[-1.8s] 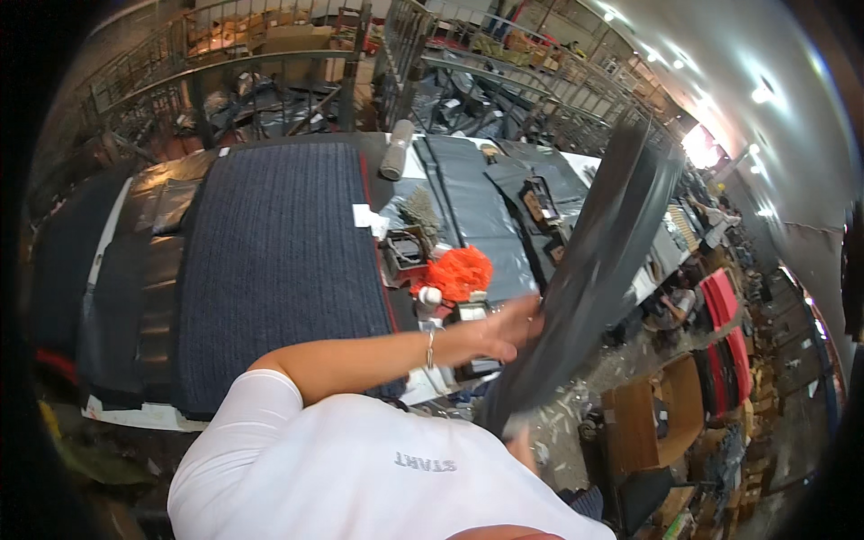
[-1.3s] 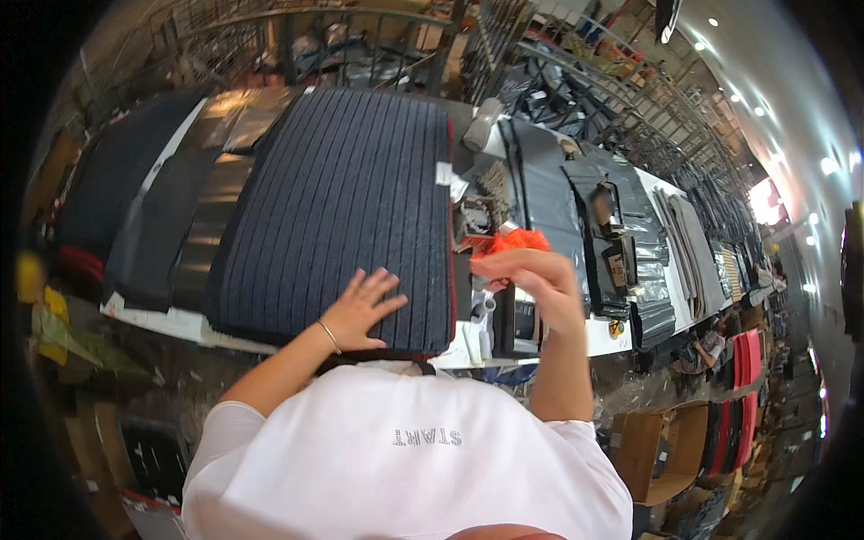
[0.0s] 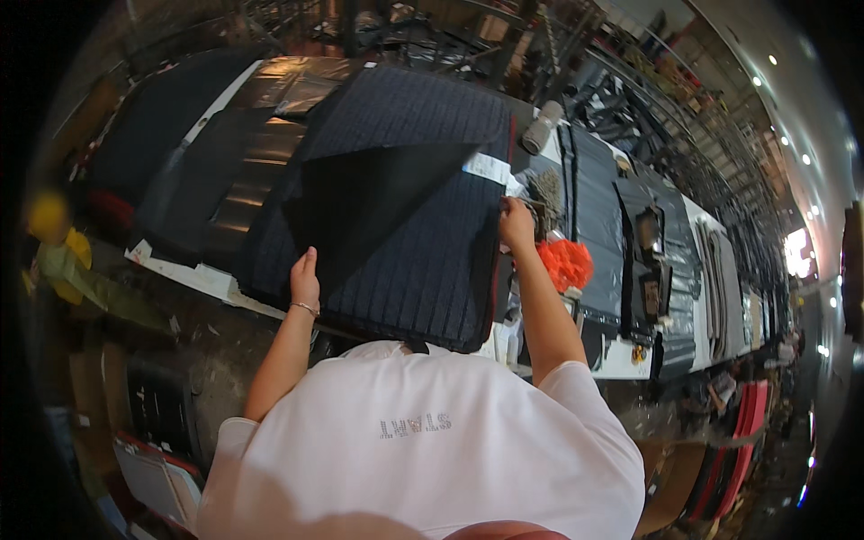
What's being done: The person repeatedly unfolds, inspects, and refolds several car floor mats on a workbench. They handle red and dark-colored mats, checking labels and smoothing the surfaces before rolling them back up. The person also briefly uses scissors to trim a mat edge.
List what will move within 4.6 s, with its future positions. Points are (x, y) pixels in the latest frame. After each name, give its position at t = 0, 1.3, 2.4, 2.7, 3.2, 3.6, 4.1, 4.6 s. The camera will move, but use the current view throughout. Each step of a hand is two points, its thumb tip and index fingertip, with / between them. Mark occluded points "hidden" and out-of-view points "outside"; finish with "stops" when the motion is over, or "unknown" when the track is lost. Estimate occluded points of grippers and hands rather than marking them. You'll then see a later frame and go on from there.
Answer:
dark blue striped floor mat: (398, 202) (409, 204) (431, 211) (435, 202) (438, 194) stops
white paper label: (487, 167) (499, 331) (498, 313) stops
left hand: (311, 245)/(323, 247) (315, 255)/(320, 251) (383, 297)/(383, 292) (363, 275)/(362, 284) (346, 274)/(347, 291) (346, 280)/(348, 297) stops
right hand: (505, 209)/(505, 198) (497, 347)/(499, 343) (491, 323)/(490, 321) (501, 307)/(499, 305) (552, 277)/(561, 265) (578, 263)/(576, 267) (548, 277)/(558, 267) (559, 264)/(562, 263)

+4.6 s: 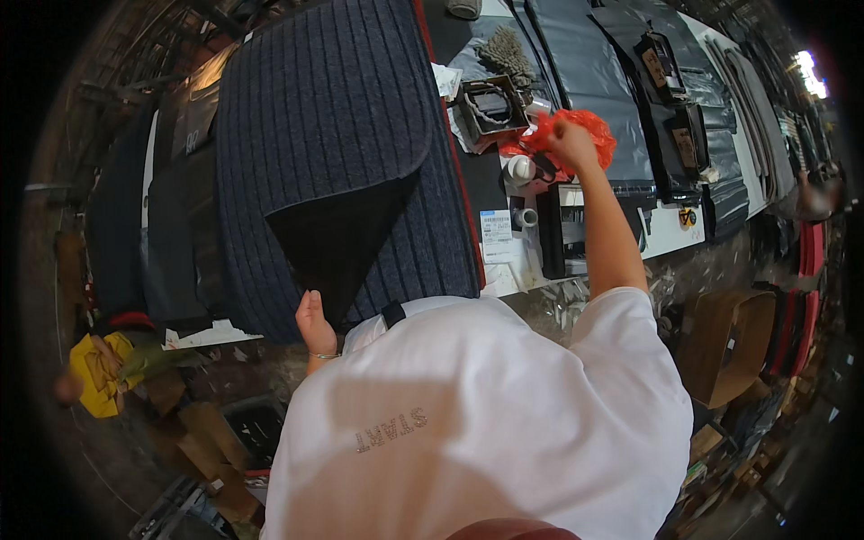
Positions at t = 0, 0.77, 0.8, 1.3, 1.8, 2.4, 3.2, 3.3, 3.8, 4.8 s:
dark blue striped floor mat: (335, 151) (323, 158) (321, 160) (324, 156) (312, 189) (320, 195) (324, 200) (324, 207) (332, 204) (334, 213)
green-handled scissors: hidden hidden hidden (542, 135) (385, 203) (352, 238) (397, 222) (477, 215) (492, 256) (491, 249)
left hand: (313, 290)/(327, 296) (319, 288)/(331, 289) (320, 289)/(331, 290) (337, 293)/(339, 279) (382, 321)/(389, 283) (378, 311)/(387, 277) (372, 317)/(389, 291) (373, 319)/(389, 294) (374, 318)/(390, 296) (382, 323)/(394, 298)
right hand: (553, 137)/(557, 134) (550, 156)/(553, 152) (551, 157)/(554, 153) (544, 142)/(539, 133) (412, 207)/(428, 192) (372, 262)/(370, 236) (405, 249)/(410, 232) (470, 232)/(472, 228) (481, 256)/(489, 273) (478, 248)/(497, 276)

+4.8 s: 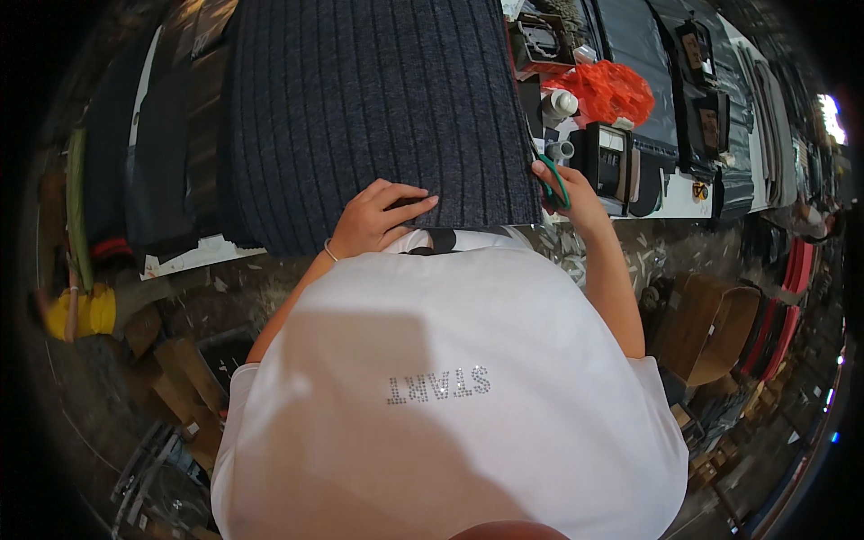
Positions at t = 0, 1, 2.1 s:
green-handled scissors: (544, 165) (539, 156) (549, 148)
right hand: (533, 160)/(544, 194) (523, 154)/(533, 182) (536, 143)/(538, 170)

